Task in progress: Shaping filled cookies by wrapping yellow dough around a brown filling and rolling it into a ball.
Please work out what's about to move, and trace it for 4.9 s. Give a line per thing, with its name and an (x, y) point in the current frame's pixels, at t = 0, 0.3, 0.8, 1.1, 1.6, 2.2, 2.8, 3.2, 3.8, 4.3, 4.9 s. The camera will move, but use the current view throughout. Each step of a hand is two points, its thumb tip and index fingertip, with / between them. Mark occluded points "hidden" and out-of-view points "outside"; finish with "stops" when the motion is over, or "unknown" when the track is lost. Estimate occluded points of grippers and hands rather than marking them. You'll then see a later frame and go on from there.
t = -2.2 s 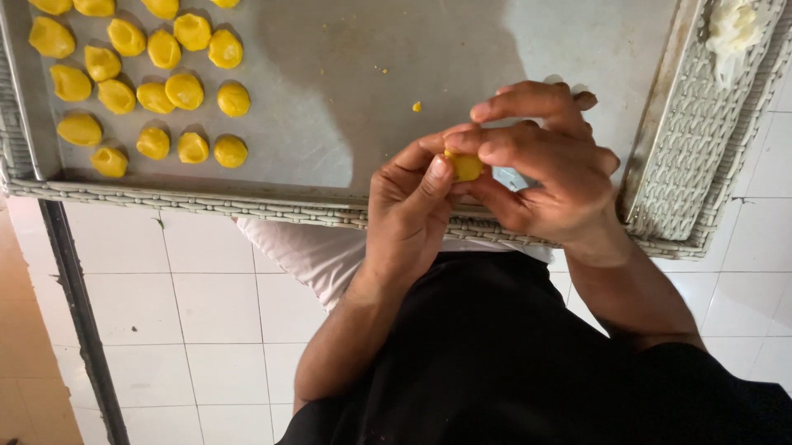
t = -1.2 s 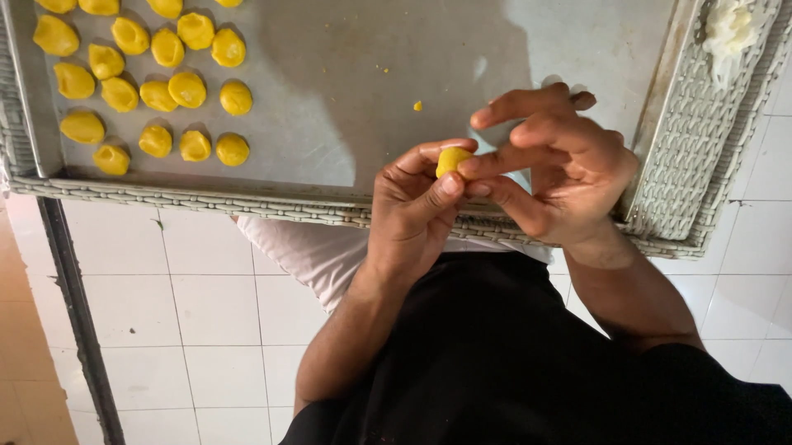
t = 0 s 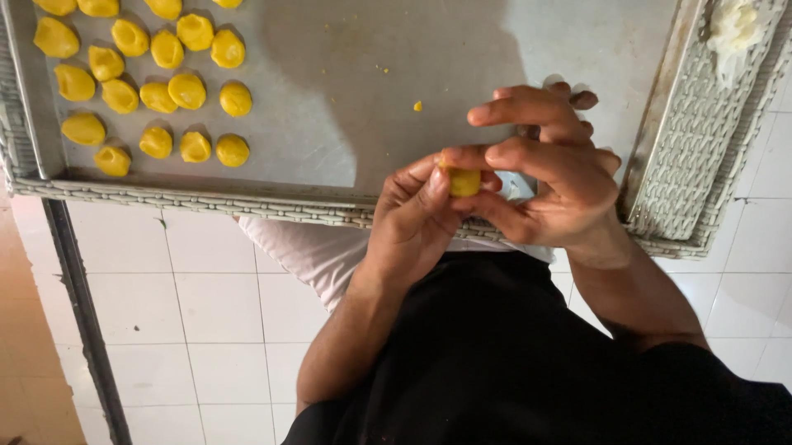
left hand: (443, 180)/(469, 157) (447, 183)/(465, 158) (441, 173)/(474, 162) (445, 172)/(471, 143) (436, 178)/(469, 149) (444, 182)/(462, 156) (446, 173)/(466, 134) (449, 180)/(462, 146) (448, 185)/(474, 151) (445, 183)/(471, 158) (442, 180)/(458, 140)
right hand: (445, 205)/(486, 158) (440, 196)/(478, 158) (440, 204)/(485, 162) (446, 197)/(486, 155) (456, 176)/(481, 164) (439, 203)/(479, 170) (453, 192)/(485, 156) (456, 187)/(488, 137) (444, 202)/(480, 152) (464, 189)/(510, 149) (452, 187)/(507, 146)

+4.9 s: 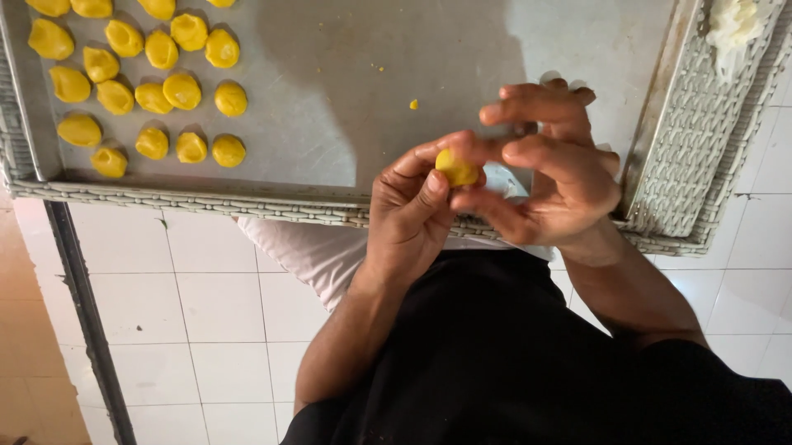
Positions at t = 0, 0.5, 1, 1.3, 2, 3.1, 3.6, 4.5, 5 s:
yellow filled dough ball: (455, 168) (457, 177) (457, 176) (456, 183) (461, 177) (469, 186) (474, 183) (471, 184) (466, 184)
left hand: (442, 178)/(457, 137) (447, 182)/(472, 151) (436, 182)/(461, 153) (437, 188)/(460, 160) (444, 183)/(473, 154) (445, 185)/(479, 167) (454, 193)/(474, 166) (454, 190)/(475, 161) (446, 181)/(474, 164)
right hand: (452, 185)/(506, 144) (440, 184)/(473, 154) (445, 188)/(481, 158) (445, 199)/(484, 168) (444, 200)/(478, 158) (455, 198)/(500, 150) (454, 203)/(505, 154) (456, 205)/(498, 162) (447, 200)/(494, 157)

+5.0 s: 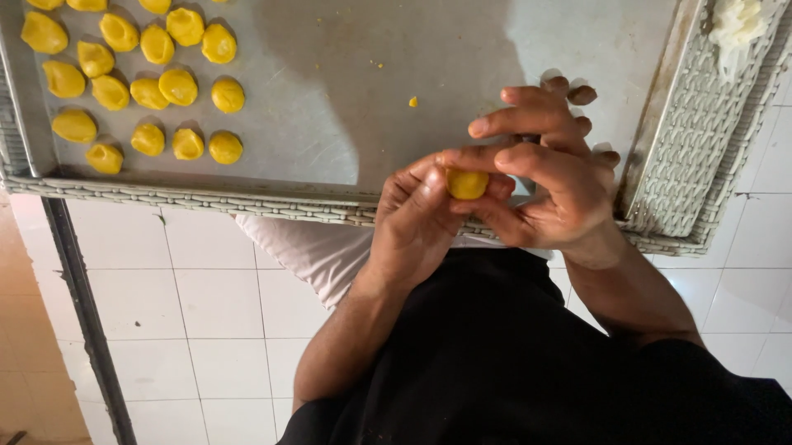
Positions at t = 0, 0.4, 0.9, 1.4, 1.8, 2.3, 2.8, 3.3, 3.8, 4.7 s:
yellow filled dough ball: (467, 183) (463, 186) hidden hidden hidden hidden hidden hidden (372, 209) (371, 191)
left hand: (446, 180)/(475, 163) (399, 152)/(470, 139) (331, 150)/(446, 87) (286, 174)/(385, 111) (296, 177)/(376, 139) (230, 197)/(326, 63) (317, 234)/(325, 169) (262, 176)/(370, 62) (271, 179)/(333, 157) (262, 186)/(346, 148)
right hand: (447, 200)/(495, 156) (440, 208)/(465, 168) (398, 284)/(349, 170) (395, 313)/(334, 215) (392, 318)/(332, 221) (380, 311)/(320, 212) (372, 286)/(317, 177) (360, 302)/(310, 195) (385, 314)/(332, 224) (375, 327)/(317, 231)

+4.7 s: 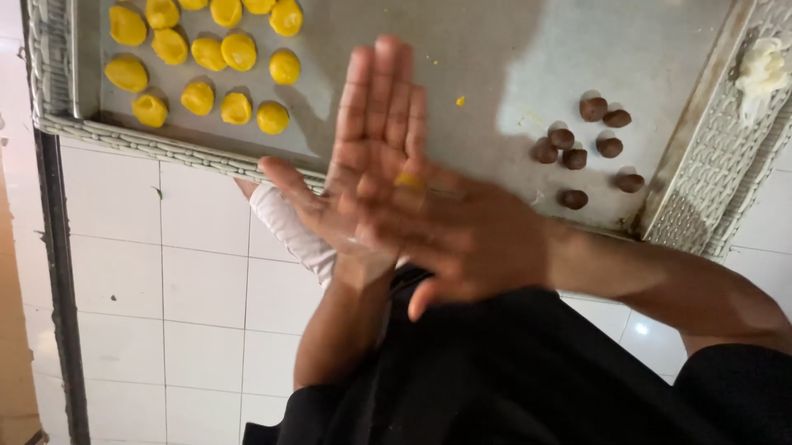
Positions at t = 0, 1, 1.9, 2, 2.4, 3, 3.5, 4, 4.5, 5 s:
yellow filled dough ball: (410, 180) hidden (440, 205) (441, 201) (445, 184) (452, 153) outside outside outside outside
yellow dough piece: (283, 67) (283, 67) (283, 67) (283, 67) (283, 67) (283, 67) (283, 67) (283, 67) (283, 67) (306, 95)
left hand: (291, 165)/(389, 137) (355, 220)/(386, 138) (321, 182)/(348, 162) (336, 186)/(385, 148) (292, 165)/(430, 73) (403, 193)/(399, 54) (406, 131)/(386, 72) (419, 102)/(403, 48) (305, 93)/(281, 53) (253, 144)/(224, 117)
right hand: (404, 312)/(355, 211) (395, 280)/(347, 172) (401, 327)/(336, 226) (400, 302)/(337, 202) (404, 300)/(355, 206) (488, 101)/(423, 106) outside outside (493, 7)/outside (285, 76)/(244, 71)

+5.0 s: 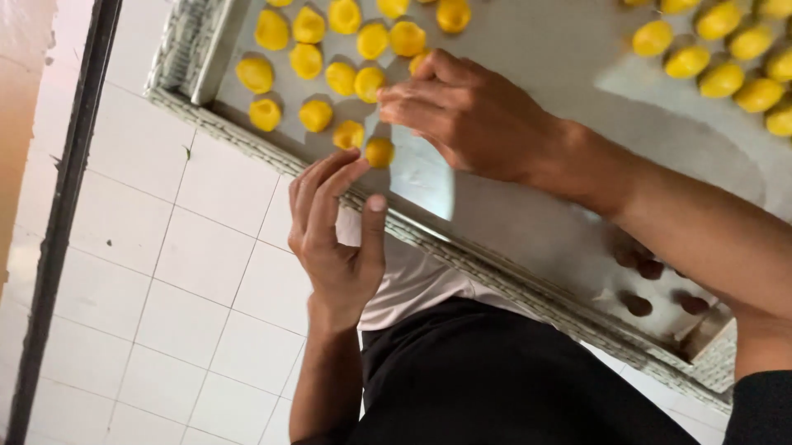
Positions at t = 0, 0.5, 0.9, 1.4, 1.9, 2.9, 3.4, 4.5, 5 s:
yellow dough piece: (443, 157) (471, 200) (496, 240) (538, 288) (542, 314) (517, 308) (501, 302) (473, 293) (482, 303)
left hand: (385, 191)/(367, 161) (404, 201)/(388, 168) (389, 173)/(494, 118) (472, 212)/(603, 158) (462, 265)/(623, 214) (504, 255)/(608, 250) (479, 245)/(579, 254) (417, 242)/(525, 255) (436, 258)/(559, 285)
right hand: (416, 124)/(385, 114) (453, 153)/(414, 134) (503, 262)/(484, 218) (600, 307)/(639, 287) (542, 315)/(531, 268) (503, 297)/(516, 235) (489, 296)/(504, 233) (464, 302)/(459, 239) (459, 297)/(476, 219)

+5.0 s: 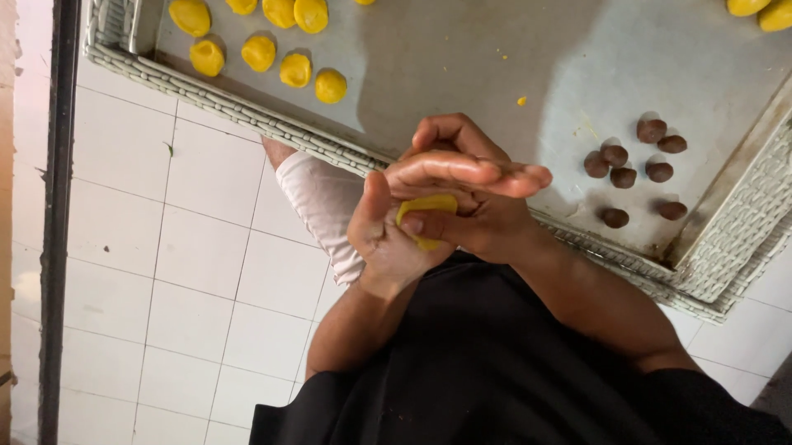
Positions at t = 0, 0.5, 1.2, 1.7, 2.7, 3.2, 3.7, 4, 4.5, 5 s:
yellow dough piece: (427, 219) (423, 221) (423, 224) (433, 227) (423, 221) (441, 225) (441, 230) (451, 221) (439, 219) (432, 221)
left hand: (368, 170)/(490, 174) (368, 172)/(486, 183) (390, 166)/(487, 162) (411, 164)/(512, 144) (380, 180)/(493, 126) (342, 179)/(530, 139) (355, 175)/(532, 138) (384, 191)/(525, 136) (334, 219)/(510, 141) (306, 225)/(491, 132)
right hand: (411, 224)/(420, 140) (407, 216)/(420, 145) (412, 210)/(431, 139) (424, 208)/(441, 143) (444, 209)/(439, 171) (450, 220)/(454, 167) (455, 207)/(469, 168) (435, 223)/(449, 147) (443, 237)/(440, 143) (445, 239)/(452, 151)

